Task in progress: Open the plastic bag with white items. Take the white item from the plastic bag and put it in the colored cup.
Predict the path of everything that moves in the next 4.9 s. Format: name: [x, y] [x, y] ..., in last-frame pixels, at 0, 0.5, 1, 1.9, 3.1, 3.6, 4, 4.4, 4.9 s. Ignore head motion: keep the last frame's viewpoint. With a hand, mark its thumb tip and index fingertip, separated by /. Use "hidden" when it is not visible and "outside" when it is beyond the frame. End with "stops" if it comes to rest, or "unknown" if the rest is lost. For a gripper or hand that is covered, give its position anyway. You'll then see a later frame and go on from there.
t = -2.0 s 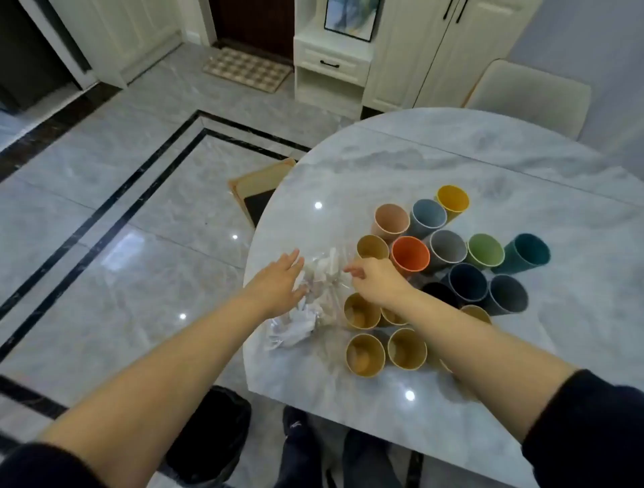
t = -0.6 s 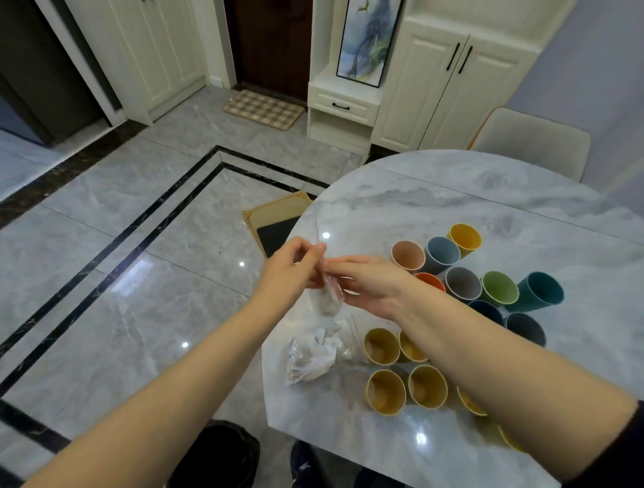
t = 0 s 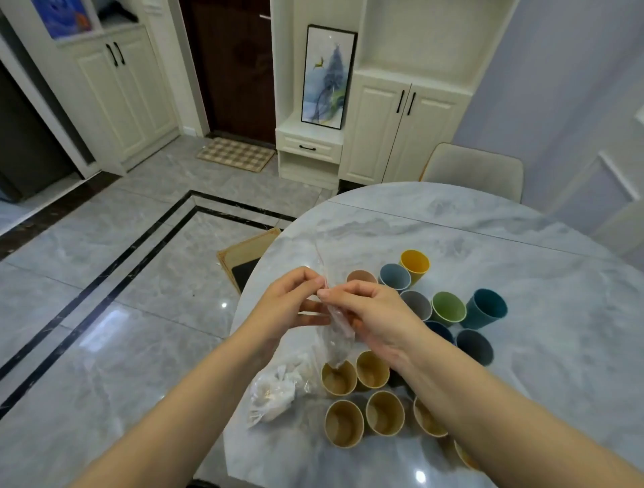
clear plastic zip bag: [334, 332] [380, 325] [402, 307] [381, 283] [362, 294] [317, 286] [319, 289] [334, 283] [352, 288]
white tea bag: hidden hidden hidden hidden hidden [393, 244] [364, 283] [366, 281] [370, 277]
left hand: [323, 278]/[327, 294] [372, 273]/[381, 284] [391, 274]/[397, 288] [326, 259]/[334, 266] [349, 277]/[345, 278] [304, 288]/[314, 292] [303, 288]/[311, 295] [315, 277]/[317, 285] [347, 279]/[344, 283]
right hand: [320, 293]/[320, 295] [371, 263]/[361, 285] [400, 262]/[392, 286] [415, 251]/[407, 252] [377, 273]/[388, 277] [410, 232]/[403, 225] [372, 271]/[368, 265] [384, 241]/[374, 242] [369, 274]/[382, 275]

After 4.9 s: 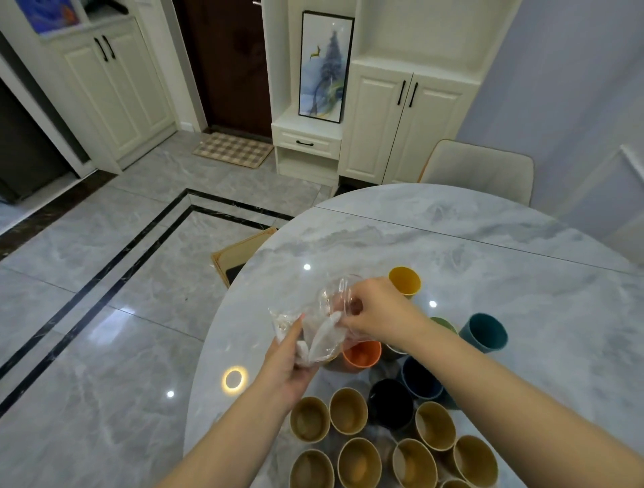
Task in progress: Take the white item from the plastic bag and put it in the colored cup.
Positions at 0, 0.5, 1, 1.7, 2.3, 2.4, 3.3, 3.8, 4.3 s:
clear plastic zip bag: [322, 324] [326, 305] [310, 308] [323, 299] [328, 313] [330, 308] [332, 298] [328, 297] [321, 327]
white tea bag: [327, 327] [391, 248] [381, 297] [379, 303] stops
white tea bag: hidden hidden hidden hidden hidden hidden [410, 274] [408, 287] [408, 287]
left hand: [315, 316]/[315, 316] [315, 311]/[319, 320] [296, 315]/[298, 328] [309, 306]/[307, 313] [319, 304]/[322, 301] [314, 300]/[321, 298] [311, 298]/[322, 302] [305, 298]/[316, 303] [294, 310]/[315, 307]
right hand: [336, 315]/[347, 321] [418, 244]/[402, 235] [392, 301]/[387, 293] [385, 283]/[366, 284] [345, 296]/[348, 299] [356, 283]/[359, 294] [403, 286]/[411, 270] [411, 244]/[389, 242] [332, 313]/[326, 297]

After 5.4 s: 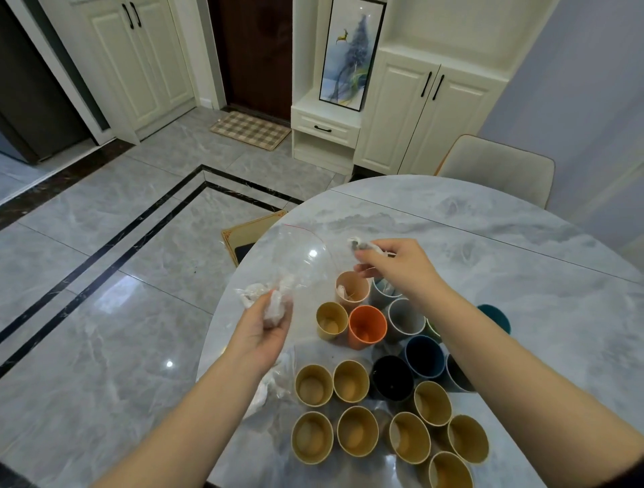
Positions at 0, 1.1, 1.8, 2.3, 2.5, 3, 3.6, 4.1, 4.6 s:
clear plastic zip bag: [287, 277] [309, 291] [331, 304] [318, 287] [320, 295] [323, 291] [348, 303] [364, 306] [388, 305]
white tea bag: [364, 248] [332, 322] [332, 322] [332, 322] [332, 322] [332, 322] hidden hidden hidden
white tea bag: hidden hidden [353, 289] [381, 312] [363, 320] [364, 332] stops
white tea bag: hidden hidden hidden hidden hidden hidden hidden [358, 291] [402, 300]
left hand: [279, 290]/[278, 286] [302, 292]/[296, 281] [321, 306]/[321, 290] [298, 301]/[296, 294] [304, 307]/[302, 298] [306, 298]/[311, 289] [320, 288]/[339, 288] [352, 302]/[355, 291] [378, 291]/[369, 287]
right hand: [356, 249]/[354, 253] [344, 273]/[332, 273] [365, 288]/[363, 293] [395, 310]/[386, 305] [376, 317]/[372, 312] [389, 265]/[371, 259] [342, 294]/[347, 285] [359, 310]/[360, 286] [411, 303]/[403, 286]

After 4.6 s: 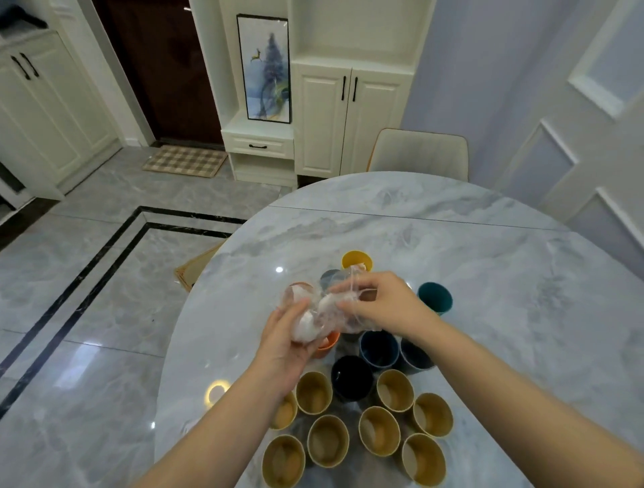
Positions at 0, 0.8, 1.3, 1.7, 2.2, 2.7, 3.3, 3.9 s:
clear plastic zip bag: [324, 309] [313, 297] [316, 304] [323, 318] [326, 323] [314, 301] [321, 301] [339, 320]
white tea bag: [337, 301] [357, 313] [355, 323] stops
white tea bag: hidden hidden hidden [325, 305] [327, 311] [403, 287] [395, 319] [395, 319]
white tea bag: hidden hidden hidden hidden [307, 341] [296, 328] [300, 322] [319, 314]
left hand: [310, 299]/[305, 296] [295, 301]/[297, 300] [298, 302]/[294, 300] [321, 311]/[316, 306] [300, 315]/[311, 312] [278, 311]/[301, 305] [290, 323]/[303, 304] [320, 327]/[324, 316]
right hand: [339, 303]/[330, 288] [364, 316]/[360, 306] [355, 285]/[346, 282] [319, 315]/[317, 293] [339, 315]/[336, 305] [405, 291]/[404, 291] [403, 297]/[389, 285] [338, 328]/[329, 307]

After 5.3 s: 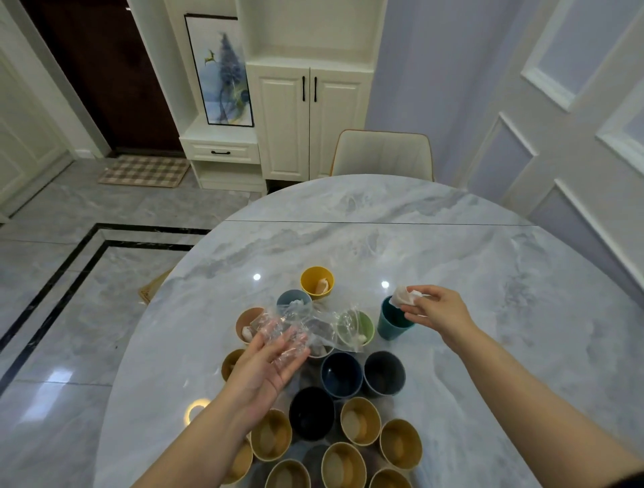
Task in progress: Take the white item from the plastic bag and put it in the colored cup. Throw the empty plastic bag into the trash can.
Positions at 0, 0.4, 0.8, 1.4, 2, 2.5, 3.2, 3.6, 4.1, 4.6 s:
clear plastic zip bag: [307, 327] [305, 329] [296, 328] [218, 365] [25, 466] outside outside outside outside hidden
white tea bag: [406, 297] [398, 304] [396, 319] hidden hidden hidden hidden hidden hidden hidden
left hand: [288, 343]/[283, 320] [286, 339]/[279, 319] [273, 340]/[266, 314] [181, 394]/[181, 355] outside outside outside outside outside outside
right hand: [419, 304]/[407, 293] [410, 309]/[405, 297] [407, 302]/[413, 283] [247, 349]/[245, 304] outside/[84, 414] outside outside outside outside outside

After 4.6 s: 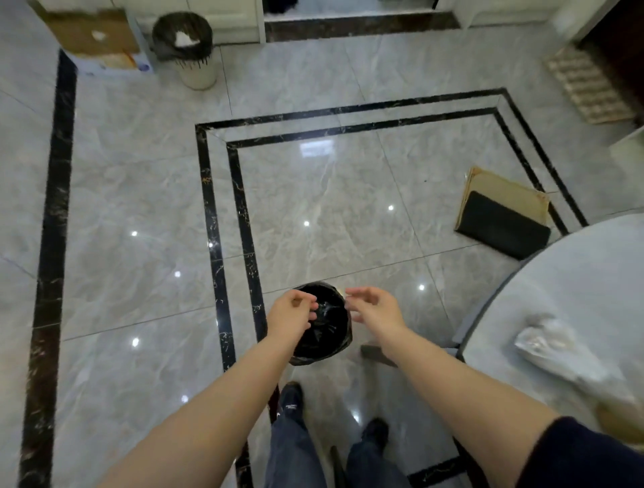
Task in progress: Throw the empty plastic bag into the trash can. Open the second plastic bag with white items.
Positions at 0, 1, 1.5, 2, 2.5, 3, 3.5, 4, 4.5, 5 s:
clear plastic zip bag with white sachets: [569, 357] [569, 357] [583, 363] [567, 364] [579, 353] [604, 342] [589, 342] [598, 358] [602, 366] [594, 365]
left hand: [306, 298]/[315, 299] [609, 386]/[608, 390] [630, 388]/[629, 359] [606, 409]/[623, 343] [629, 368]/outside outside outside outside outside outside
right hand: [349, 302]/[347, 295] outside outside outside outside outside outside outside outside outside

